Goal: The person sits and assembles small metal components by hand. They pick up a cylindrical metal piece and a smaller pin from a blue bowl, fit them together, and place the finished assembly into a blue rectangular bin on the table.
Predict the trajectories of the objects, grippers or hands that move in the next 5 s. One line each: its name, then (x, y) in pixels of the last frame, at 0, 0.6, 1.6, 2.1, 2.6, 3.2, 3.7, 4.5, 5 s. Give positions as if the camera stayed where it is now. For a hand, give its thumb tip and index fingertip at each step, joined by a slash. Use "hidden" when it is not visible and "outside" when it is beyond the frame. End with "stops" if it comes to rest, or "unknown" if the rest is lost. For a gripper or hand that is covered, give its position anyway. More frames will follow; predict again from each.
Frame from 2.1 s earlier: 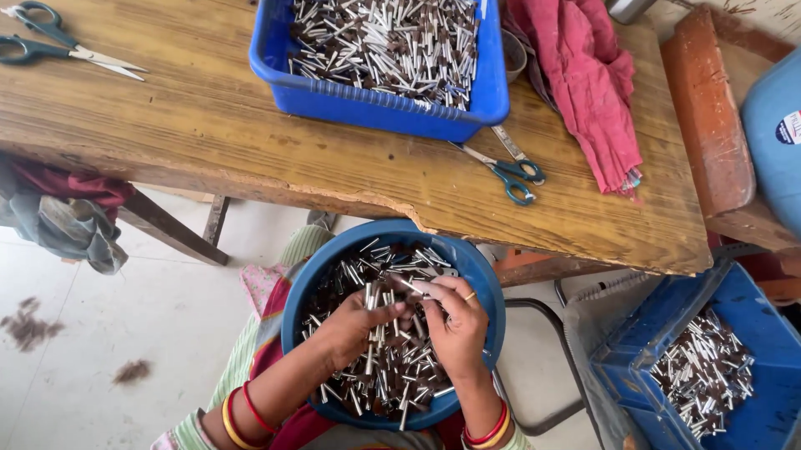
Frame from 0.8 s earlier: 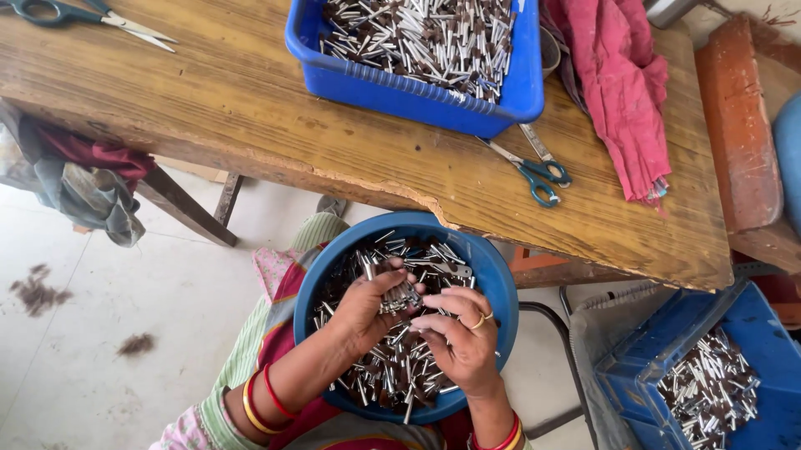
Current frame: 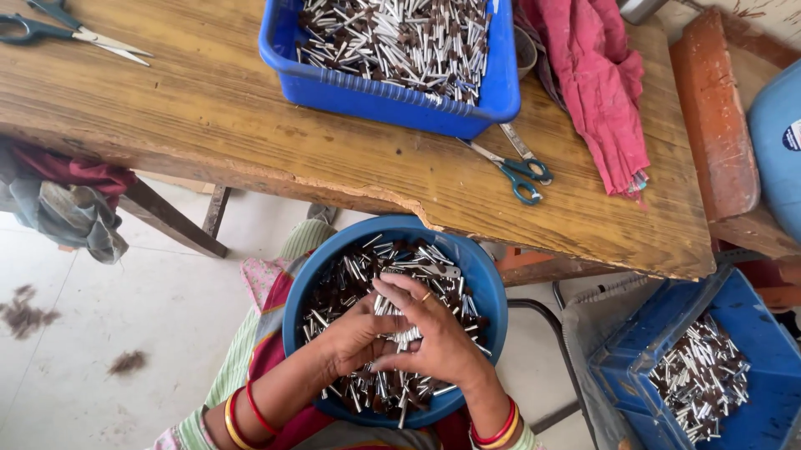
metal comb: (433, 269) (433, 269) (433, 269) (433, 269) (433, 269) (433, 269) hidden hidden (395, 297)
bunch of metal brush tips: (397, 323) (388, 320) (391, 322) (398, 333) (436, 303) (430, 320) (435, 279) (373, 322) (382, 317)
left hand: (407, 321)/(412, 296) (402, 328)/(391, 254) (403, 331)/(405, 275) (412, 330)/(415, 283) (388, 319)/(395, 289) (432, 396)/(436, 384) (381, 293)/(382, 283) (384, 311)/(391, 285) (399, 336)/(379, 253)
right hand: (373, 358)/(373, 279) (386, 321)/(381, 298) (383, 329)/(387, 302) (378, 353)/(384, 288) (446, 278)/(446, 298) (399, 305)/(421, 311) (427, 293)/(432, 273) (419, 288)/(422, 284) (428, 305)/(412, 293)

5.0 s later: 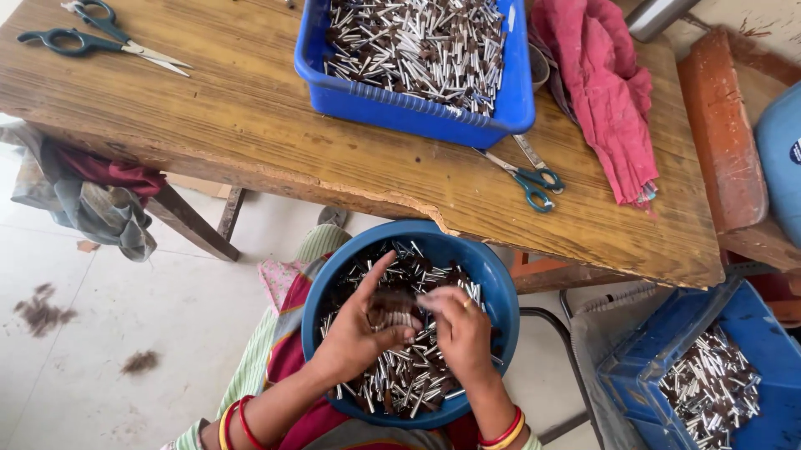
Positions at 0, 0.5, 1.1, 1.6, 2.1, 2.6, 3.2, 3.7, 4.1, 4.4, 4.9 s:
metal comb: (405, 299) (404, 305) (414, 294) (416, 292) (410, 302) (417, 298) (425, 293) (403, 275) (403, 337) (407, 332) (412, 314)
bunch of metal brush tips: (393, 318) (394, 319) (403, 322) (402, 320) (399, 317) (390, 318) (397, 349) (374, 318) (384, 316) stops
left hand: (409, 336)/(391, 256) (415, 336)/(395, 251) (422, 341)/(410, 253) (411, 343)/(409, 248) (410, 332)/(411, 268) (413, 307)/(415, 295) (412, 334)/(420, 305) (390, 308)/(390, 282) (406, 335)/(386, 252) (411, 337)/(390, 249) (415, 338)/(398, 247)
right hand: (438, 307)/(422, 295) (444, 305)/(432, 300) (435, 300)/(428, 294) (450, 300)/(439, 293) (449, 304)/(439, 298) (381, 366)/(391, 290) (373, 383)/(393, 303) (427, 290)/(423, 278) (431, 310)/(424, 303) (436, 322)/(430, 322) (434, 310)/(432, 306)

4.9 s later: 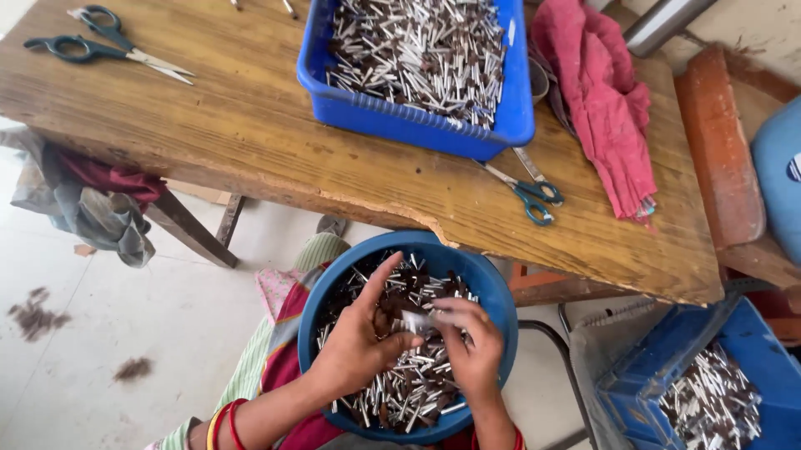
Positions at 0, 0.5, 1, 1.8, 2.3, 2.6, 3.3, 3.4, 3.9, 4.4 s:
metal comb: (419, 321) (423, 309) (428, 298) (421, 316) (432, 316) (438, 316) (403, 317) (405, 305) (416, 328) (424, 305)
bunch of metal brush tips: (396, 320) (407, 323) (422, 338) (415, 332) (393, 325) (401, 359) (374, 345) (378, 336) (392, 329) (408, 334)
left hand: (423, 346)/(408, 254) (427, 347)/(411, 258) (432, 358)/(429, 266) (428, 352)/(421, 275) (417, 329)/(417, 309) (403, 337)/(412, 336) (387, 335)/(393, 305) (388, 327)/(392, 293) (415, 351)/(402, 266) (420, 351)/(413, 271)
right hand: (441, 318)/(439, 315) (439, 311)/(434, 305) (448, 305)/(439, 296) (453, 314)/(447, 310) (404, 352)/(412, 305) (387, 406)/(391, 313) (408, 330)/(404, 309) (420, 317)/(412, 299) (432, 327)/(430, 322) (433, 316)/(432, 307)

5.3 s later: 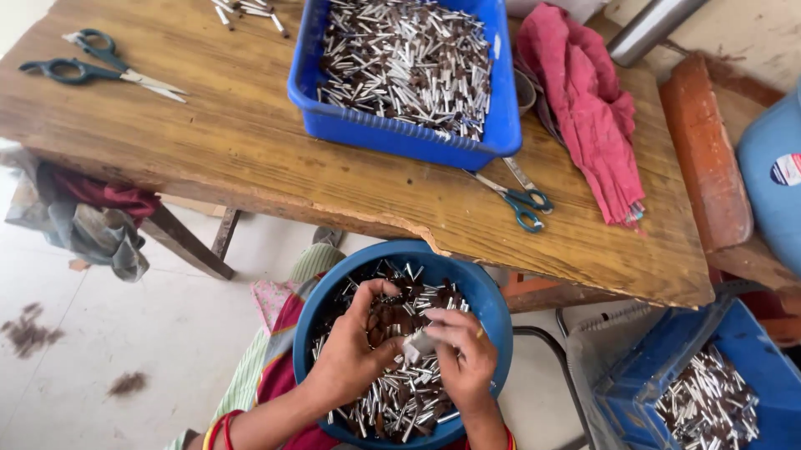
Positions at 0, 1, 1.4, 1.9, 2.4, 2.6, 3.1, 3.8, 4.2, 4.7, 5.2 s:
metal comb: (422, 341) (427, 306) (427, 306) (422, 292) (407, 316) (400, 337) (415, 341) (421, 308) (421, 306) (412, 323) (408, 319)
bunch of metal brush tips: (392, 328) (401, 361) (385, 372) (379, 338) (396, 346) (388, 328) (387, 330) (410, 344) (405, 339) (412, 348) (406, 345)
left hand: (414, 346)/(405, 284) (407, 338)/(413, 327) (399, 350)/(407, 326) (388, 325)/(388, 281) (415, 365)/(401, 275) (413, 352)/(391, 268) (413, 350)/(394, 270) (421, 357)/(408, 265) (414, 358)/(405, 264) (424, 369)/(423, 274) (418, 368)/(418, 275)
right hand: (435, 330)/(432, 328) (372, 390)/(398, 307) (373, 388)/(375, 326) (432, 315)/(431, 304) (433, 319)/(425, 315) (430, 332)/(427, 332) (431, 324)/(430, 316) (441, 314)/(436, 310) (438, 315)/(432, 308) (436, 326)/(427, 318) (418, 324)/(416, 325)

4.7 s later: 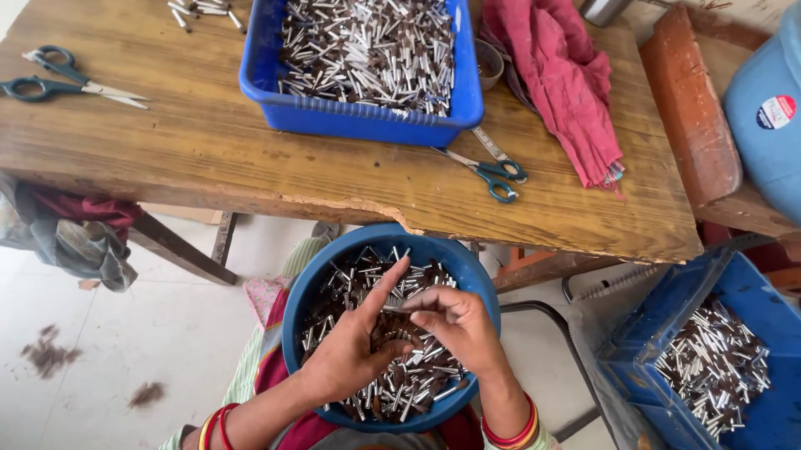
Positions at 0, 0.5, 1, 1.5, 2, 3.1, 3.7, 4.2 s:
metal comb: (397, 307) (392, 304) (384, 300) (382, 302) (378, 303) (388, 303) (392, 307) (398, 311)
bunch of metal brush tips: (394, 331) (389, 329) (374, 325) (362, 337) (358, 342) (302, 97) (383, 357) (370, 345)
single metal brush tip: hidden hidden (398, 318) (401, 314) (388, 318) (315, 85) hidden hidden
left hand: (408, 351)/(399, 257) (403, 350)/(395, 259) (399, 340)/(387, 262) (381, 325)/(393, 324) (383, 334)/(390, 336) (316, 102)/(322, 89) (401, 342)/(402, 315) (378, 330)/(384, 302)
right hand: (420, 309)/(411, 302) (401, 308)/(401, 309) (408, 310)/(402, 304) (410, 303)/(409, 301) (458, 293)/(414, 301) (403, 325)/(403, 300) (359, 387)/(386, 302) (410, 318)/(406, 296)

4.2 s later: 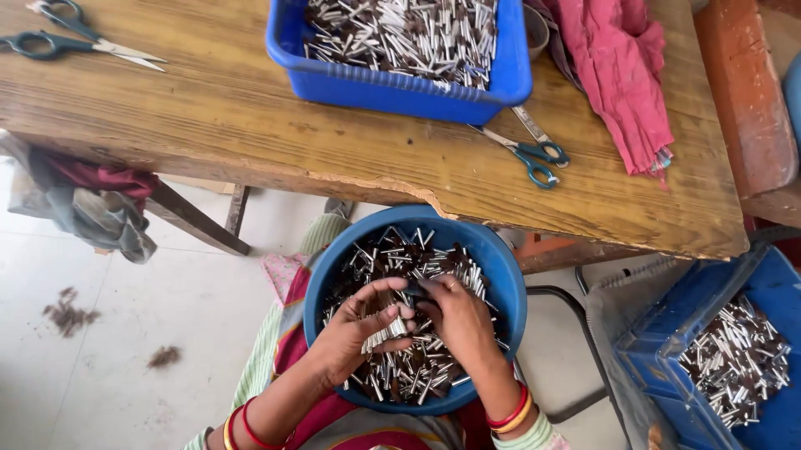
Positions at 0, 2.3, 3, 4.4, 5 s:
metal comb: (413, 290) hidden (421, 255) hidden hidden
bunch of metal brush tips: hidden hidden hidden (410, 305) (410, 339)
left hand: (393, 310)/(399, 280) (737, 421)/(771, 335) (367, 275)/(371, 256) (415, 318)/(418, 281) (419, 322)/(423, 292)
right hand: (426, 298)/(423, 275) (370, 289)/(372, 278) (438, 272)/(435, 259) (416, 309)/(415, 297) (393, 366)/(405, 294)

